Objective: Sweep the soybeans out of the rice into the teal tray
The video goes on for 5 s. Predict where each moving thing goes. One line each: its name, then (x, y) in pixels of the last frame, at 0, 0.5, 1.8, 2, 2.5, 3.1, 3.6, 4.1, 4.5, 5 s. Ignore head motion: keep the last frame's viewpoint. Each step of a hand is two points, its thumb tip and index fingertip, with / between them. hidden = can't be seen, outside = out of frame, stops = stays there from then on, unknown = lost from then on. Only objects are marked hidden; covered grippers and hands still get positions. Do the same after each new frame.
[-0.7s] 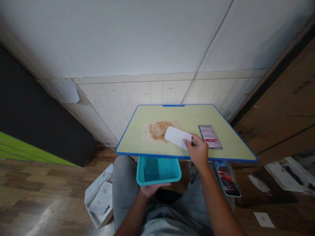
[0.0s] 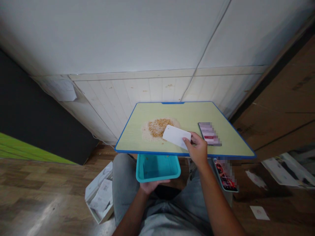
white rectangular scraper card: (177, 136) (176, 137) (174, 138) (178, 136) (176, 136) (174, 138) (173, 138) (170, 140) (168, 142) (167, 145)
right hand: (183, 138)/(183, 137) (182, 138)/(182, 136) (181, 139)/(180, 138) (184, 138)/(184, 136) (183, 138)/(182, 137) (180, 139)/(179, 138) (179, 139)/(178, 137) (177, 140)/(176, 138) (175, 142)/(173, 139) (173, 145)/(172, 142)

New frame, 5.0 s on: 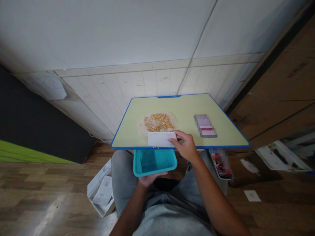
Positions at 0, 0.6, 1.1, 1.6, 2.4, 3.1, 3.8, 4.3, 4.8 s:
white rectangular scraper card: (162, 140) (165, 136) (165, 130) (154, 135) (159, 129) (164, 124) (161, 127) (158, 128) (168, 122)
right hand: (169, 139)/(167, 136) (172, 136)/(170, 134) (172, 133)/(171, 131) (159, 136)/(158, 134) (165, 131)/(165, 131) (168, 128)/(168, 124) (165, 131)/(164, 128) (162, 133)/(160, 130) (172, 127)/(172, 123)

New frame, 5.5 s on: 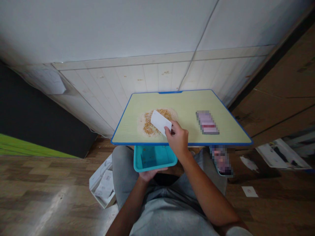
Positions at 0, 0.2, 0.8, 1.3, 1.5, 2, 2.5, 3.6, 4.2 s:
white rectangular scraper card: (161, 123) (154, 127) (167, 121) (180, 116) (185, 114) (180, 115) (178, 123) (177, 121) (173, 123)
right hand: (165, 128)/(165, 124) (160, 131)/(158, 128) (172, 126)/(172, 123) (184, 121)/(185, 118) (187, 119)/(188, 115) (182, 121)/(182, 120) (180, 130)/(180, 132) (179, 128)/(182, 130) (176, 130)/(177, 132)

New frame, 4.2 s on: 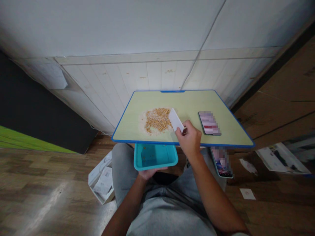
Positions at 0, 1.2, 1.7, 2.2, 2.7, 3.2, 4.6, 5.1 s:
white rectangular scraper card: (176, 122) (174, 123) (174, 124) (174, 127) (175, 129) (179, 130) (175, 131) (173, 133)
right hand: (179, 129)/(180, 131) (179, 128)/(180, 129) (181, 127)/(179, 126) (181, 128)/(179, 129) (183, 129)/(182, 130) (187, 130)/(186, 131) (183, 132)/(183, 132) (181, 133)/(180, 134)

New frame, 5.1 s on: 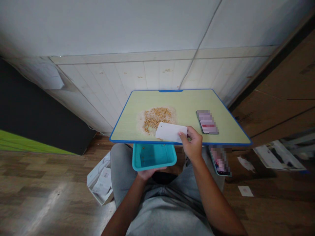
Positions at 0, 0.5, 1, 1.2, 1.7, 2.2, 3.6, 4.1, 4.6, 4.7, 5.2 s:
white rectangular scraper card: (171, 132) (170, 133) (169, 134) (169, 134) (169, 135) (174, 129) (173, 125) (169, 133) (174, 129) (174, 130) (176, 126)
right hand: (179, 132)/(178, 133) (177, 132)/(177, 134) (177, 133)/(177, 134) (177, 133)/(177, 135) (177, 134)/(176, 135) (181, 130)/(181, 131) (181, 126)/(181, 127) (176, 132)/(176, 134) (182, 130)/(181, 130) (181, 131)/(181, 131) (183, 126)/(183, 126)

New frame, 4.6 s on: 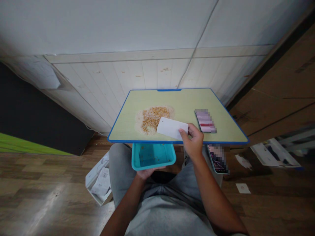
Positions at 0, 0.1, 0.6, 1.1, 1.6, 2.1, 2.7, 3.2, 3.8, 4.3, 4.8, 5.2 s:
white rectangular scraper card: (173, 128) (172, 129) (175, 125) (173, 126) (170, 131) (179, 128) (175, 125) (173, 129) (167, 132) (167, 132) (161, 131) (148, 135)
left hand: (137, 151)/(154, 145) (137, 150)/(154, 145) (138, 149)/(154, 144) (138, 149)/(154, 146) (138, 150)/(154, 145) (138, 149)/(153, 145) (138, 149)/(154, 144) (138, 149)/(155, 143) (139, 149)/(153, 144) (138, 150)/(153, 145) (135, 151)/(151, 145) (133, 152)/(146, 146)
right hand: (180, 129)/(180, 130) (180, 130)/(179, 130) (182, 125)/(181, 125) (180, 127)/(179, 127) (178, 131)/(177, 131) (186, 129)/(186, 128) (182, 127)/(182, 126) (180, 129)/(180, 129) (174, 132)/(174, 132) (174, 131)/(173, 132) (167, 131)/(167, 132) (155, 133)/(155, 135)

